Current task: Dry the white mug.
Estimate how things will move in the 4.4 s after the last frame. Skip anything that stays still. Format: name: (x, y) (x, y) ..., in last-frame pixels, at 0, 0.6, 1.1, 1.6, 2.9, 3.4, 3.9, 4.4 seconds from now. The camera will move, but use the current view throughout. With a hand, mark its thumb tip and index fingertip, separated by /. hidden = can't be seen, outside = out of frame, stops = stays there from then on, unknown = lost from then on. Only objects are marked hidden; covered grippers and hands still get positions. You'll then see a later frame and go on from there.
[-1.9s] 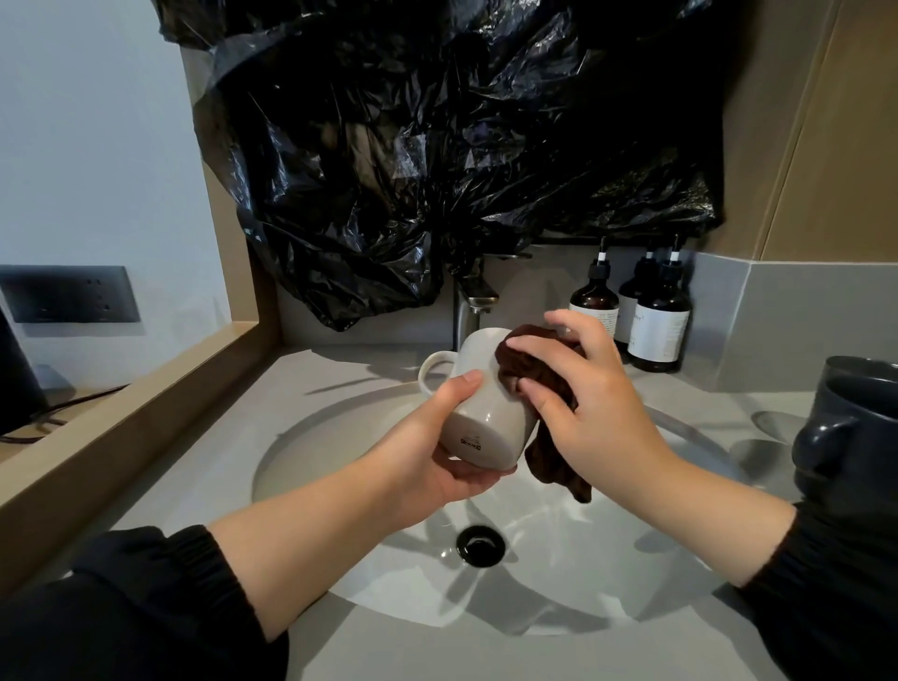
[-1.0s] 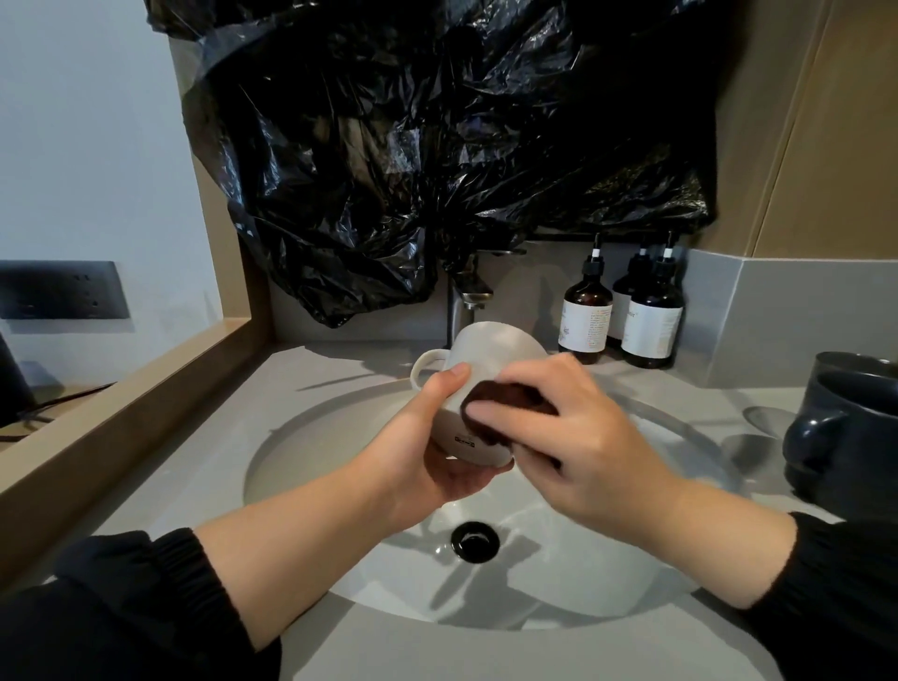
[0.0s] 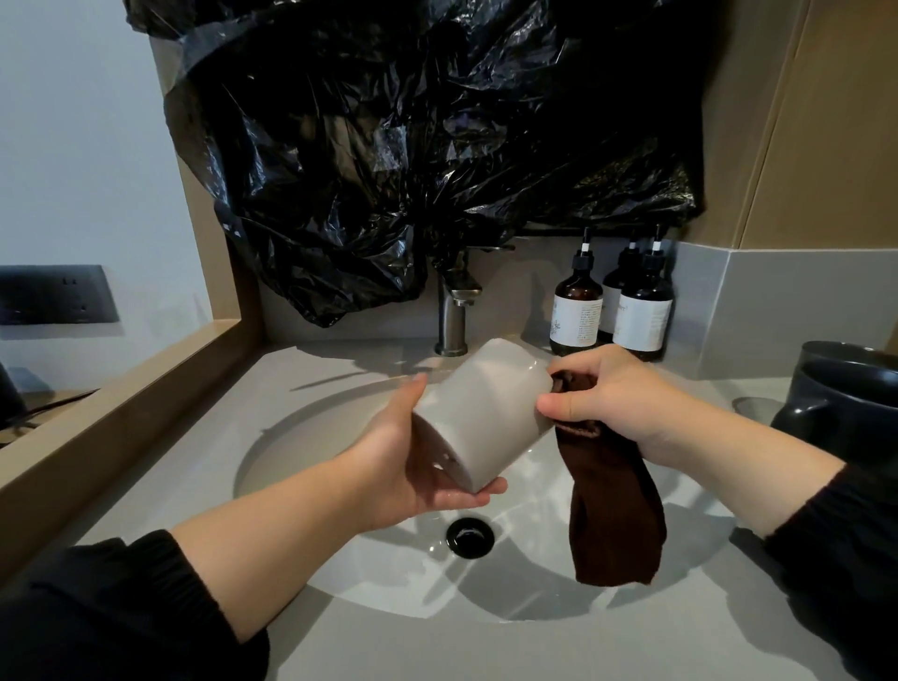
white ceramic mug: (485, 413) (496, 457) (486, 459) (485, 445) (469, 402) (473, 408) (477, 441) (481, 435)
dark brown cloth: (612, 491) (622, 512) (618, 499) (543, 425) (483, 409) (574, 471) (595, 509) (580, 430)
left hand: (430, 373)/(477, 418) (497, 425)/(497, 436) (501, 457)/(503, 425) (498, 433)/(496, 404) (441, 358)/(488, 398) (436, 353)/(492, 404) (454, 378)/(483, 427) (481, 395)/(485, 418)
right hand: (528, 408)/(526, 402) (532, 438)/(546, 438) (515, 440)/(518, 432) (509, 400)/(495, 389) (500, 413)/(468, 398) (525, 363)/(507, 372) (511, 439)/(512, 430) (550, 332)/(550, 311)

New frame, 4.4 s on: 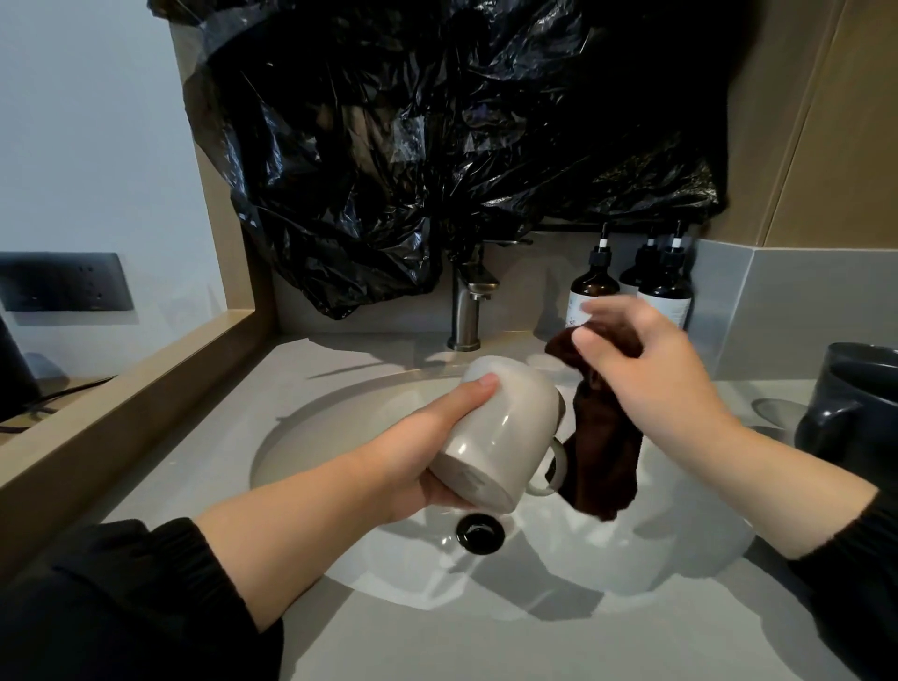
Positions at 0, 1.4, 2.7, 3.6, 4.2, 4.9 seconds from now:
white ceramic mug: (498, 431) (484, 401) (484, 400) (455, 401) (451, 388) (491, 405)
dark brown cloth: (600, 428) (554, 463) (596, 493) (556, 503) (515, 483) (603, 476)
left hand: (501, 390)/(502, 414) (461, 354)/(504, 396) (485, 366)/(487, 387) (449, 356)/(464, 393) (433, 342)/(461, 376) (500, 381)/(486, 357)
right hand: (571, 327)/(572, 306) (523, 399)/(513, 380) (533, 364)/(519, 384) (519, 418)/(504, 412) (520, 409)/(505, 400) (573, 383)/(550, 373)

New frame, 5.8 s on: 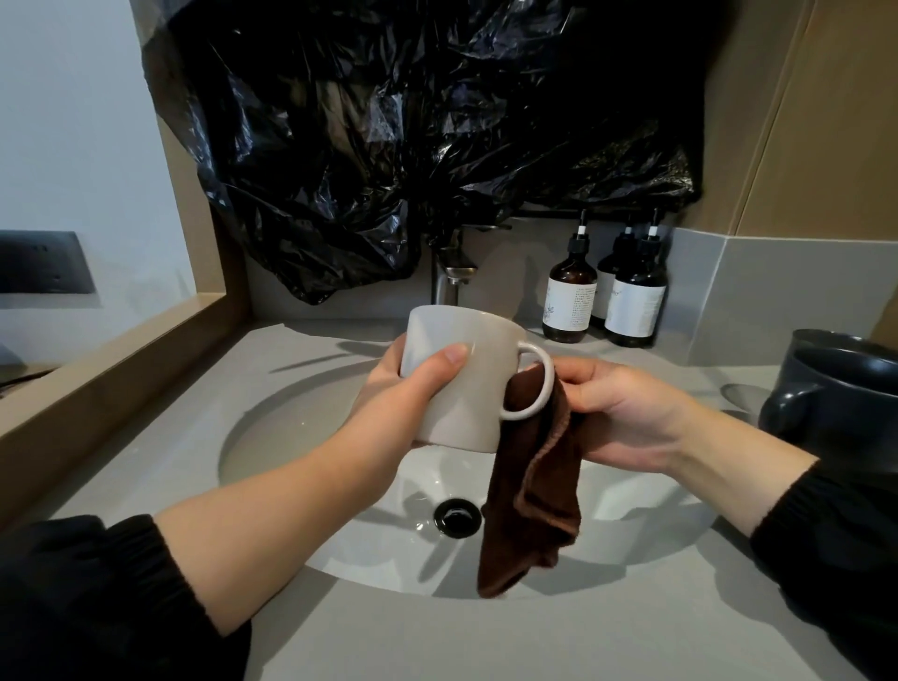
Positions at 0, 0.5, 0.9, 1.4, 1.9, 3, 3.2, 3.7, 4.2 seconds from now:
white ceramic mug: (460, 378) (467, 386) (476, 415) (514, 472) (531, 498) (486, 426) (485, 419) (468, 430) (475, 437)
dark brown cloth: (535, 477) (562, 385) (564, 470) (601, 497) (609, 501) (531, 389) (539, 440) (531, 460) (529, 434)
left hand: (477, 354)/(456, 331) (455, 351)/(478, 368) (462, 352)/(517, 414) (448, 443)/(490, 432) (470, 474)/(461, 491) (454, 392)/(442, 425) (456, 391)/(444, 424) (442, 395)/(423, 425) (455, 403)/(432, 430)
right hand: (554, 411)/(504, 381) (567, 314)/(546, 311) (529, 423)/(514, 390) (522, 454)/(521, 434) (528, 469)/(526, 447) (494, 381)/(476, 368) (494, 364)/(481, 348) (472, 391)/(471, 376) (489, 410)/(478, 390)

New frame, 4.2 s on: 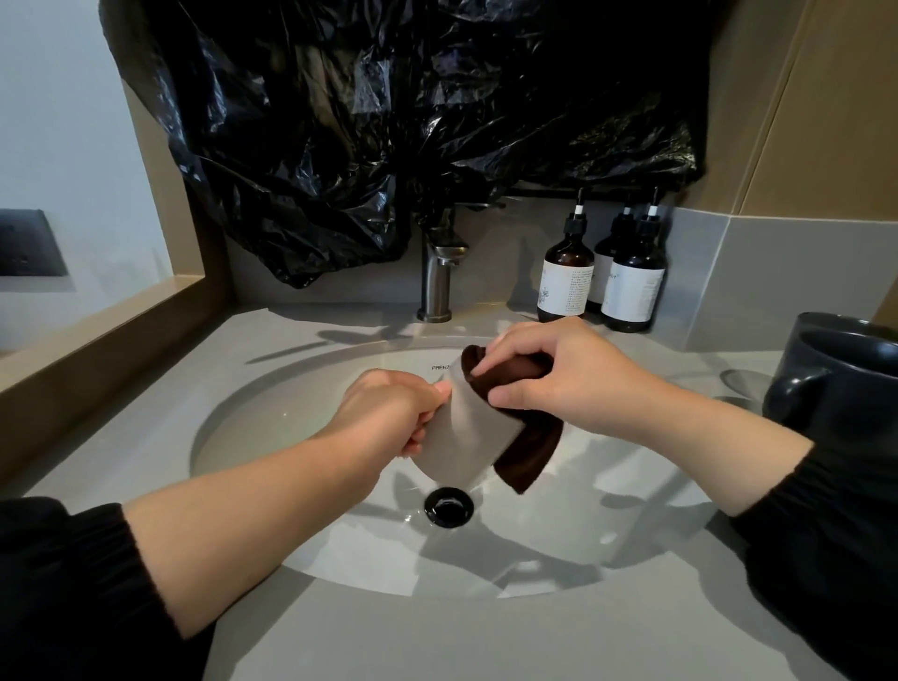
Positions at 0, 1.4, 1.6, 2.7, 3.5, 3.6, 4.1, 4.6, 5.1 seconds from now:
white ceramic mug: (466, 424) (476, 431) (475, 424) (472, 370) (502, 439) (501, 434) (483, 408) (500, 392) (488, 399)
dark brown cloth: (522, 421) (566, 398) (494, 383) (591, 454) (626, 495) (614, 484) (519, 399) (535, 401) (521, 381)
left hand: (445, 390)/(420, 418) (441, 391)/(417, 413) (433, 385)/(411, 405) (422, 375)/(432, 389) (473, 458)/(438, 494) (460, 438)/(433, 477) (442, 389)/(427, 426) (463, 394)/(443, 434) (431, 347)/(442, 370)
right hand: (480, 396)/(468, 375) (533, 322)/(537, 292) (478, 398)/(461, 364) (523, 359)/(544, 372) (523, 385)/(551, 401) (513, 375)/(539, 394) (480, 390)/(477, 380) (525, 408)/(535, 401) (537, 384)/(543, 386)

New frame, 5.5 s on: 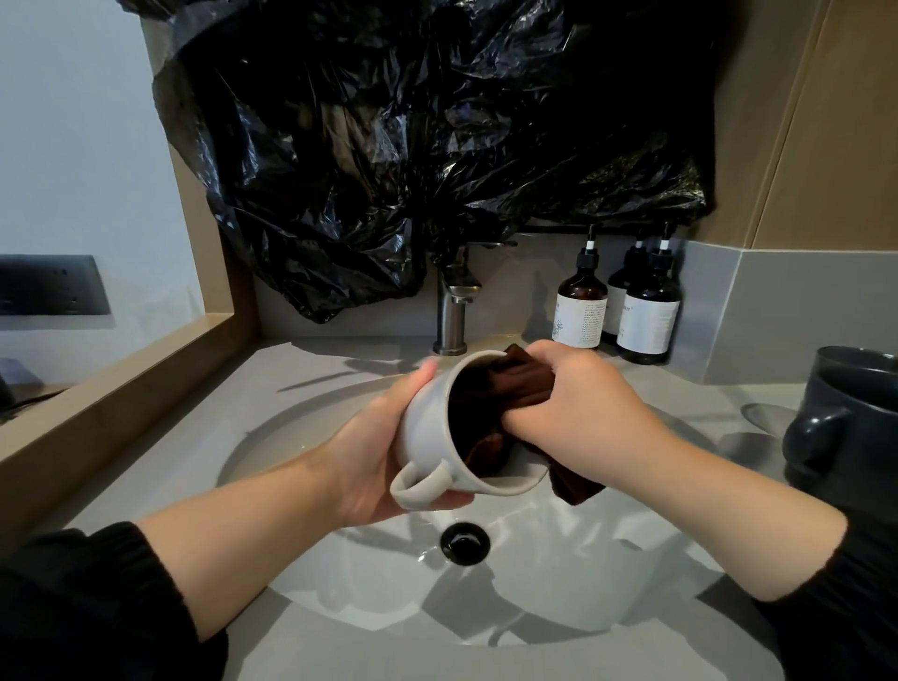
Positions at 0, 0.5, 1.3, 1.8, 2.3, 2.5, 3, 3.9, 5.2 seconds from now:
white ceramic mug: (470, 425) (444, 426) (462, 451) (460, 450) (456, 431) (437, 411) (451, 472) (446, 451) (428, 405)
dark brown cloth: (505, 407) (471, 456) (495, 493) (518, 541) (500, 517) (531, 447) (479, 522) (479, 494) (543, 406)
left hand: (439, 364)/(486, 412) (428, 362)/(453, 404) (446, 372)/(457, 415) (452, 375)/(463, 417) (449, 351)/(455, 366) (414, 348)/(431, 382) (458, 406)/(471, 458) (438, 376)/(455, 420) (396, 340)/(415, 360)
right hand: (499, 406)/(501, 385) (479, 473)/(430, 427) (479, 554)/(428, 461) (458, 474)/(429, 427) (474, 424)/(448, 401) (519, 388)/(496, 360) (462, 470)/(461, 486) (487, 471)/(434, 467) (546, 369)/(522, 347)

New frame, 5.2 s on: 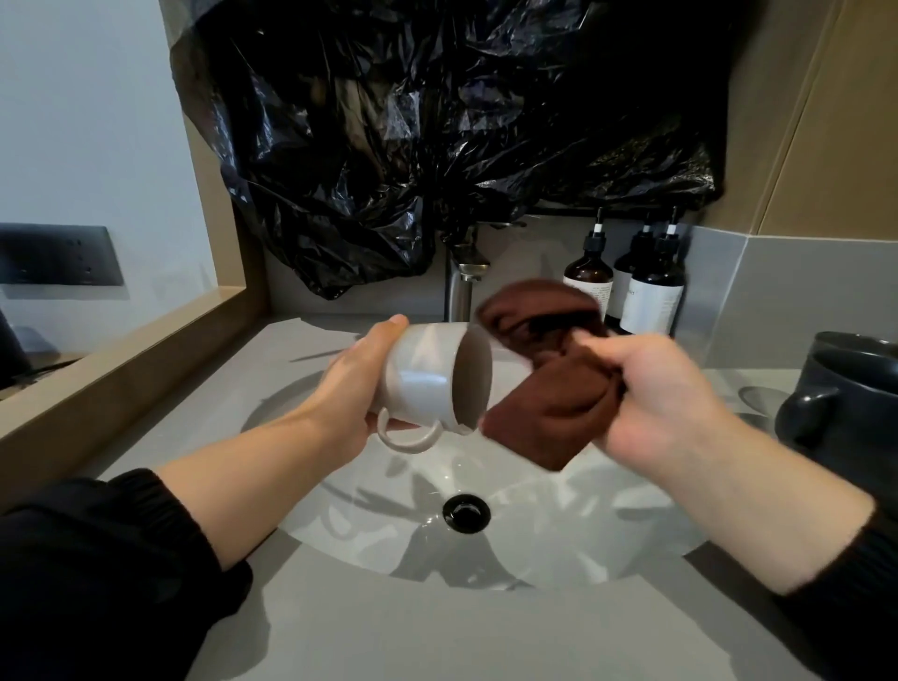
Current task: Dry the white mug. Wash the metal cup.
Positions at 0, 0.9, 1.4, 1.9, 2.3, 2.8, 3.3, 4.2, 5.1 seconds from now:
white ceramic mug: (436, 378) (470, 390) (489, 383) (760, 404) (817, 444) outside outside outside outside
dark brown cloth: (550, 376) (517, 413) (644, 386) outside outside stops
dark gray mug: (846, 418) (846, 418) (846, 418) (846, 418) (846, 418) (846, 418) (862, 428) (872, 440) (814, 459)
left hand: (408, 313)/(425, 335) (439, 334)/(454, 366) (461, 334)/(472, 375) (773, 357)/(772, 401) (878, 392)/(861, 457) (813, 364)/(840, 451) (806, 378)/(816, 404) (797, 385)/(807, 418) (861, 393)/(853, 362)
right hand: (552, 343)/(530, 322) (567, 419)/(502, 411) (683, 407)/(628, 363) outside outside outside outside outside outside/(884, 360)

